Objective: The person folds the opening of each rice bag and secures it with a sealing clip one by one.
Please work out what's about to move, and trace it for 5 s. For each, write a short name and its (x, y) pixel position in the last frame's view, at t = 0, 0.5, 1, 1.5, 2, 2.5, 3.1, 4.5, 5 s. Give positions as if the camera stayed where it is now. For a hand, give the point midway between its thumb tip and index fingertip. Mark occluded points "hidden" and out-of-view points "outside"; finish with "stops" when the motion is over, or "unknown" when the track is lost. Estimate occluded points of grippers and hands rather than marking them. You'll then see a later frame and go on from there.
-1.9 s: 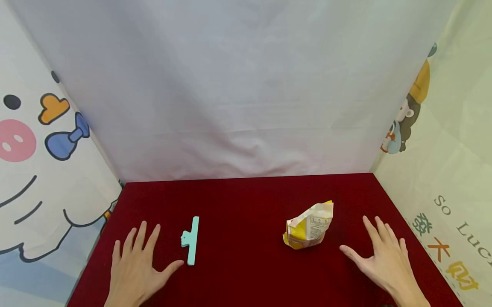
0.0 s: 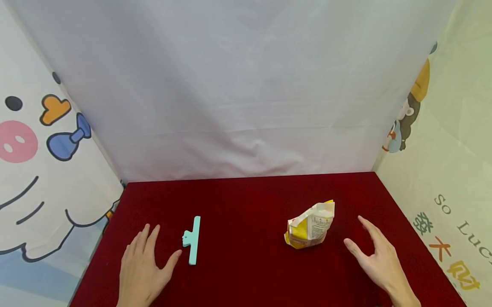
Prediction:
left hand: (171, 235) (174, 235) (179, 238) (185, 239) (186, 238) (188, 237) (190, 235) stops
right hand: (343, 222) (339, 222) (338, 221) (335, 219) (334, 219) (332, 218) (330, 218) (326, 217) (325, 217)

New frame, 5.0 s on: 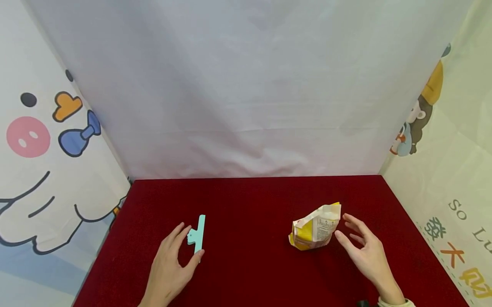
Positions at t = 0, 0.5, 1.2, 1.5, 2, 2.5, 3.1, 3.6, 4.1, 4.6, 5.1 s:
left hand: (197, 233) (200, 232) (202, 233) (206, 232) (210, 231) (213, 230) (217, 229) (222, 230) (225, 231) (227, 231) (230, 230)

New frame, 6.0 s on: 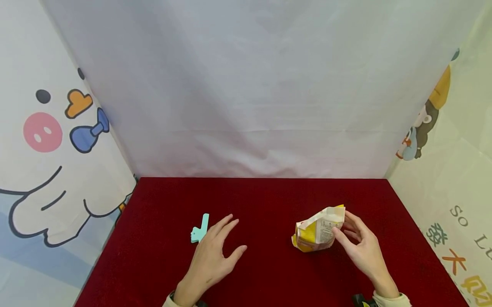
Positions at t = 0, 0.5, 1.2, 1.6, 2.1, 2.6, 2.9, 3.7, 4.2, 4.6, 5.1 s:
left hand: (240, 229) (242, 229) (248, 230) (251, 232) (254, 232) (256, 232) (257, 232) (256, 230) (258, 230) (260, 230) unknown

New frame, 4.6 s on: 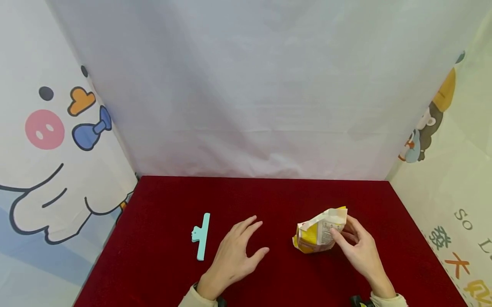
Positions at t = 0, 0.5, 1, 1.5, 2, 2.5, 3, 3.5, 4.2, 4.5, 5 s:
right hand: (326, 217) (329, 215) (332, 211) (332, 207) (330, 206) stops

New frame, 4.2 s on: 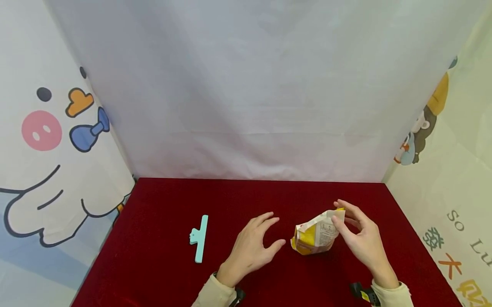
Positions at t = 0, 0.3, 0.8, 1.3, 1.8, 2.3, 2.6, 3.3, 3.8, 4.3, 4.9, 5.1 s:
left hand: (276, 225) (277, 225) (283, 226) (286, 225) (289, 226) (293, 225) (296, 225) (303, 223) (302, 219) (302, 218) (309, 216) (309, 216)
right hand: (326, 206) (325, 205) (326, 205) (324, 207) (322, 209) (320, 209) (320, 210) (317, 213) (316, 211) stops

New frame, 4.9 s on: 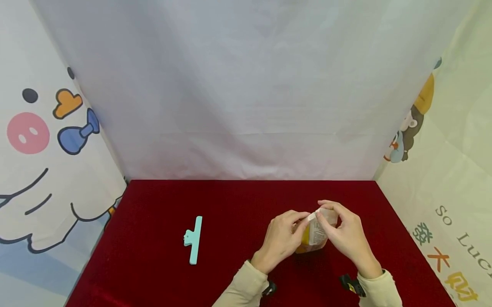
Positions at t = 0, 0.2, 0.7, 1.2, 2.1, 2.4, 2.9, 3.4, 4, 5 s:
left hand: (303, 214) (303, 215) (304, 215) (308, 213) (305, 215) (302, 216) (298, 219) (296, 220) (291, 222) (297, 220)

